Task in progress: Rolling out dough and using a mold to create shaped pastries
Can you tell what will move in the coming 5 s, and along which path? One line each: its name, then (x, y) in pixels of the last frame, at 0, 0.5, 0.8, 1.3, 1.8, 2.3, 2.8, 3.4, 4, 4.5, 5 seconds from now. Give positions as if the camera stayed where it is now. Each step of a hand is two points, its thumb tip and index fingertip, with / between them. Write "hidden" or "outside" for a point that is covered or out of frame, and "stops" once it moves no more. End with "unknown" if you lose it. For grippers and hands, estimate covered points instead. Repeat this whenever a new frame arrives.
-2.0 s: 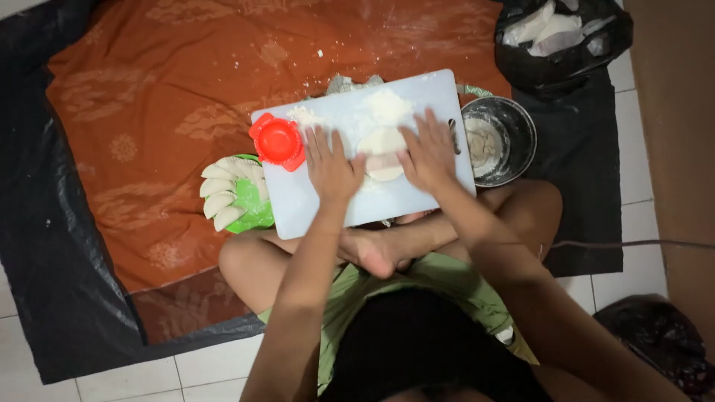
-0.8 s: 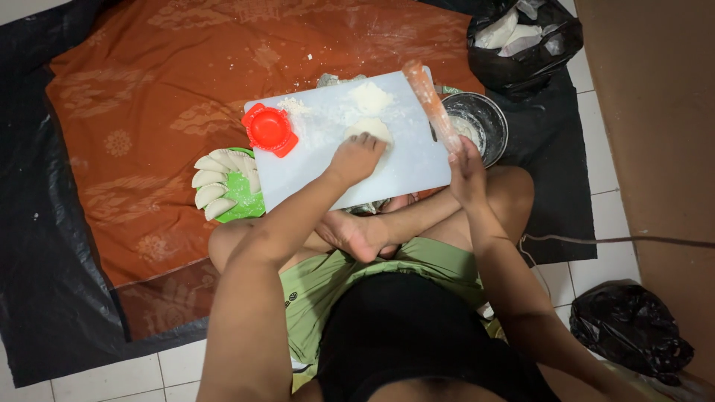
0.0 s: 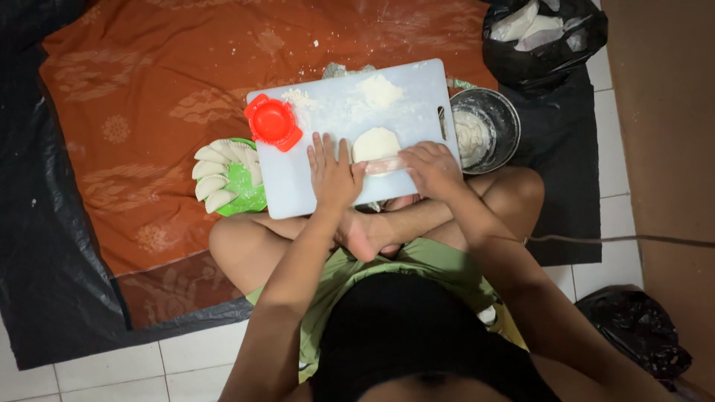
wooden rolling pin: (389, 164) (378, 145) (382, 151) (381, 154) (426, 115) (453, 98) (397, 159) (380, 148) (375, 144) (381, 159) (384, 175)
flat round of dough: (377, 151) (375, 150) (377, 153) (375, 150) (385, 151) (383, 142) (377, 172) (373, 167) (371, 161) stops
left hand: (365, 160)/(344, 141) (355, 134)/(334, 110) (365, 146)/(342, 120) (364, 157)/(349, 133) (402, 179)/(392, 157) (391, 156)/(400, 145) (343, 184)/(331, 169) (354, 125)/(337, 103) (352, 119)/(328, 96) (352, 155)/(335, 132) (365, 195)/(334, 168)
right hand: (406, 170)/(398, 156) (393, 119)/(397, 96) (396, 130)/(398, 105) (399, 143)/(399, 121) (454, 146)/(466, 141) (462, 146)/(475, 137) (435, 180)/(440, 164) (396, 112)/(404, 96) (393, 108)/(401, 89) (397, 151)/(400, 128) (393, 187)/(392, 158)

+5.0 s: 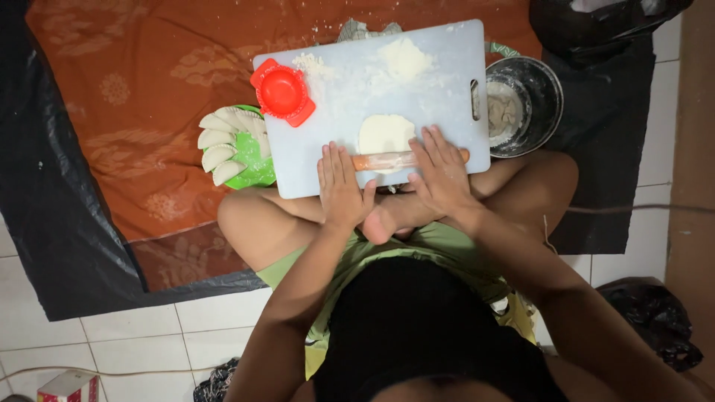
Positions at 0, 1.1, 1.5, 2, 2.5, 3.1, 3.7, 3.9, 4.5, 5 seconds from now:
wooden rolling pin: (400, 160) (394, 117) (386, 140) (415, 81) (407, 73) (418, 128) (410, 134) (410, 151) (406, 144) (408, 151)
flat round of dough: (387, 142) (384, 138) (384, 139) (395, 134) (402, 139) (411, 137) (407, 138) (406, 134) (402, 136) (404, 141)
left hand: (377, 180)/(344, 148) (373, 97)/(348, 67) (343, 164)/(339, 146) (392, 134)/(369, 109) (392, 130)/(391, 129) (396, 146)/(384, 121) (383, 110)/(360, 78) (391, 150)/(373, 121) (380, 144)/(367, 118) (390, 161)/(375, 137)
right hand: (409, 174)/(410, 141) (417, 90)/(424, 61) (424, 143)/(419, 127) (457, 102)/(452, 82) (443, 94)/(442, 69) (454, 141)/(448, 122) (423, 119)/(430, 82) (425, 162)/(424, 128) (418, 145)/(420, 118) (396, 119)/(398, 88)

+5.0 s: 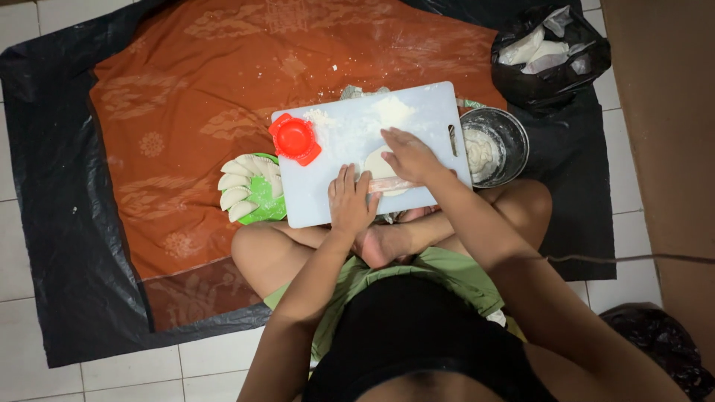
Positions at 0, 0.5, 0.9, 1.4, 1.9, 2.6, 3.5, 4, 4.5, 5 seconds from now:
wooden rolling pin: (395, 182) (397, 181) (380, 155) (338, 142) (340, 143) (337, 139) (326, 133) (329, 134) (385, 162) (381, 150)
flat round of dough: (385, 169) (385, 169) (385, 169) (387, 166) (389, 166) (371, 164) (383, 175) (396, 169) (377, 159) (377, 154)
left hand: (380, 192)/(367, 171) (380, 189)/(367, 175) (360, 180)/(344, 173) (331, 178)/(326, 189) (332, 176)/(326, 188) (329, 176)/(323, 189) (321, 175)/(321, 185) (323, 175)/(323, 186) (363, 192)/(349, 180) (358, 134)/(340, 114)
right hand: (384, 156)/(385, 132) (390, 153)/(388, 127) (444, 152)/(449, 142) (389, 160)/(393, 133) (402, 158)/(401, 151) (375, 184)/(366, 170) (398, 190)/(390, 180) (403, 160)/(404, 155) (413, 158)/(420, 145) (397, 117)/(407, 99)

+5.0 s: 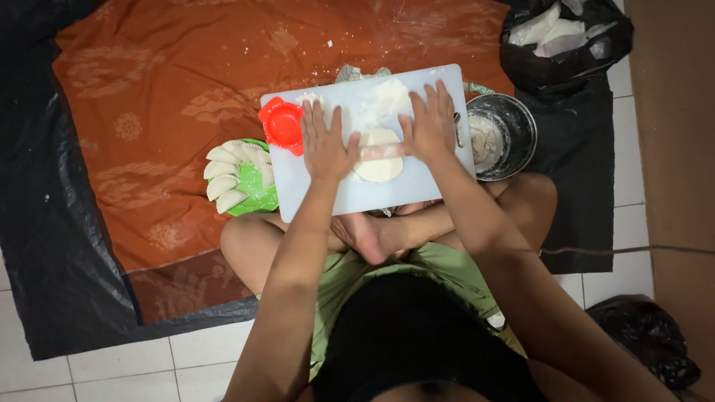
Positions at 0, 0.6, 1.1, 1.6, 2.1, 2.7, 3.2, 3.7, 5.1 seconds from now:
wooden rolling pin: (382, 151) (376, 133) (377, 175) (398, 108) (409, 109) stops
flat round of dough: (378, 155) (375, 155) (377, 162) (377, 162) (377, 162) (373, 159) (451, 198) (399, 184) (394, 158)
red plastic dumpling mold: (284, 125) (284, 125) (284, 125) (284, 125) (295, 144) (300, 176) (379, 179) (396, 174) (396, 174)
left hand: (359, 133)/(339, 110) (348, 94)/(325, 71) (331, 196)/(311, 176) (352, 164)/(343, 152) (313, 168)/(301, 160) (318, 195)/(305, 185) (400, 198)/(386, 181) (388, 185)/(381, 176) (354, 162)/(354, 160)
right hand: (401, 115)/(412, 95) (400, 88)/(409, 70) (413, 181)/(407, 169) (425, 123)/(428, 103) (404, 137)/(411, 114) (384, 150)/(395, 149) (456, 186)/(467, 187) (416, 177)/(421, 160) (403, 152)/(414, 125)

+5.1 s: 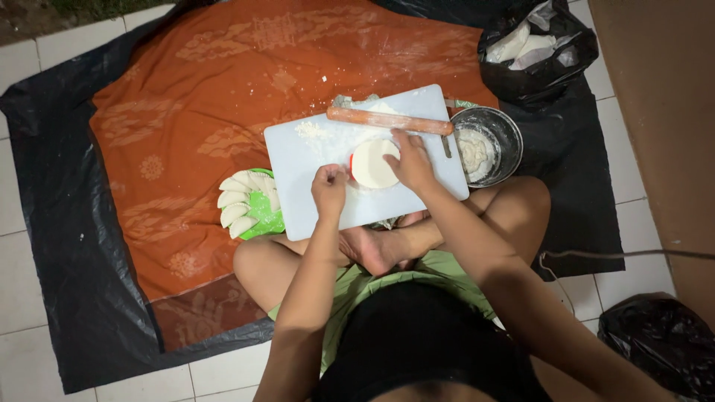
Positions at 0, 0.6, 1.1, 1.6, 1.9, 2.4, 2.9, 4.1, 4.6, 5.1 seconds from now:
flat round of dough: (375, 163) (381, 193) (383, 183) (385, 190) (382, 188) (387, 200) (383, 192) (383, 181) (387, 185) (378, 187)
red plastic dumpling mold: (352, 165) (370, 172) (386, 178) (384, 182) (382, 180) (385, 190) (383, 182) (385, 179) (390, 182) (378, 179)
left hand: (341, 172)/(341, 170) (372, 185)/(362, 180) (375, 178)/(367, 176) (377, 177)/(373, 175) (372, 176)/(369, 172) (380, 189)/(373, 185) (376, 179)/(370, 178) (376, 181)/(362, 170) (380, 182)/(370, 173) (374, 170)/(365, 169)
right hand: (386, 159)/(393, 133) (383, 179)/(377, 162) (385, 177)/(385, 162) (386, 179)/(388, 168) (388, 180)/(391, 149) (382, 189)/(383, 179) (393, 188)/(395, 166) (392, 197)/(396, 156) (387, 175)/(390, 159) (392, 181)/(392, 156)

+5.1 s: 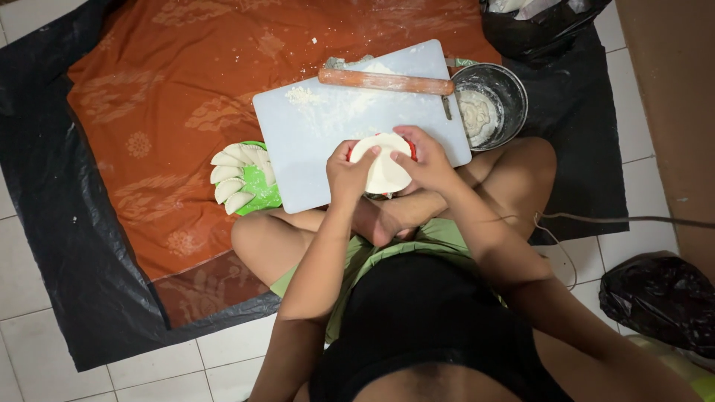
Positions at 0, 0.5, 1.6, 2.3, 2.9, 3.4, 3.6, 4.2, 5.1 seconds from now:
flat round of dough: (381, 163) (386, 160) (385, 171) (391, 160) (395, 158) (406, 148) (409, 153) (403, 145) (420, 127)
red plastic dumpling mold: (381, 157) (386, 156) (385, 163) (391, 156) (394, 156) (407, 158) (410, 158) (404, 152) (385, 130)
left hand: (377, 145)/(367, 143) (374, 148)/(366, 148) (375, 166)/(368, 161) (382, 161)/(366, 155) (377, 168)/(370, 154) (421, 175)/(393, 132) (424, 172)/(410, 149) (416, 152)/(403, 144) (385, 129)/(372, 116)
right hand: (396, 156)/(396, 129) (394, 158)/(398, 130) (394, 162)/(395, 135) (409, 157)/(413, 121) (417, 158)/(420, 123) (449, 136)/(405, 128) (465, 124)/(410, 142) (450, 106)/(411, 140) (413, 133)/(415, 119)

